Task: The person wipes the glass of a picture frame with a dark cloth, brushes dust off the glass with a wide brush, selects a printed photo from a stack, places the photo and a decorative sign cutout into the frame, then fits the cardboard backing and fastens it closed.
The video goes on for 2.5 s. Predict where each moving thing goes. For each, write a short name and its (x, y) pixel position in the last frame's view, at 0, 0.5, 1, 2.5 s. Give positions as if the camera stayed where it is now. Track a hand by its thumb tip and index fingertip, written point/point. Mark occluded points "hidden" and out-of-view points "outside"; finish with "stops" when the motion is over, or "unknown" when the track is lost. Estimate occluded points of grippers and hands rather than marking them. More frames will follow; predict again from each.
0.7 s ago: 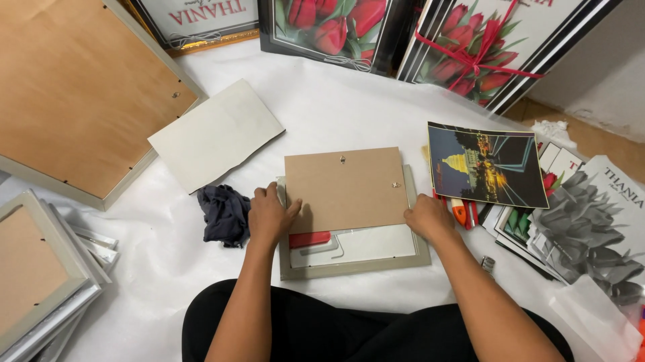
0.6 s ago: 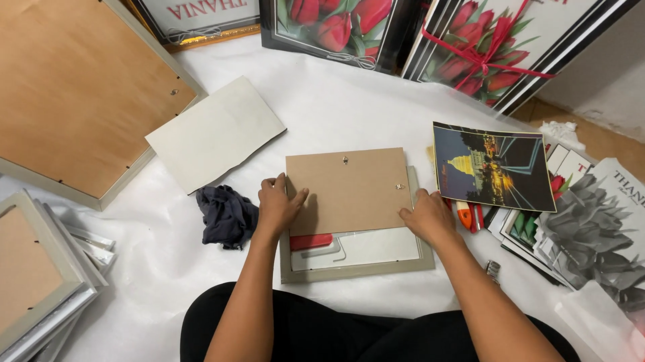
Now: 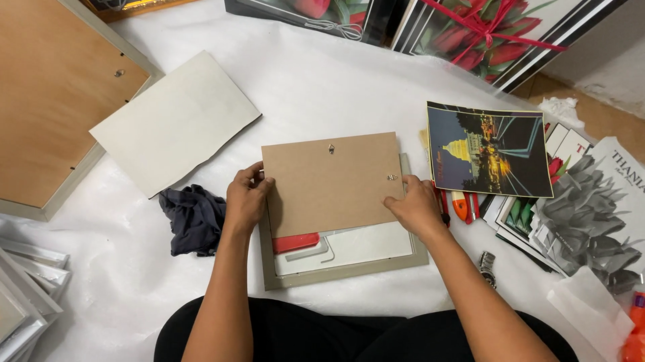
brown cardboard frame backing: (333, 184) (331, 184) (331, 183) (345, 217)
left hand: (271, 183)/(265, 167) (265, 181)/(262, 166) (267, 180)/(264, 171) (265, 212)/(268, 208)
right hand: (386, 202)/(405, 183) (393, 192)/(400, 177) (394, 186)/(400, 177) (409, 213)/(418, 218)

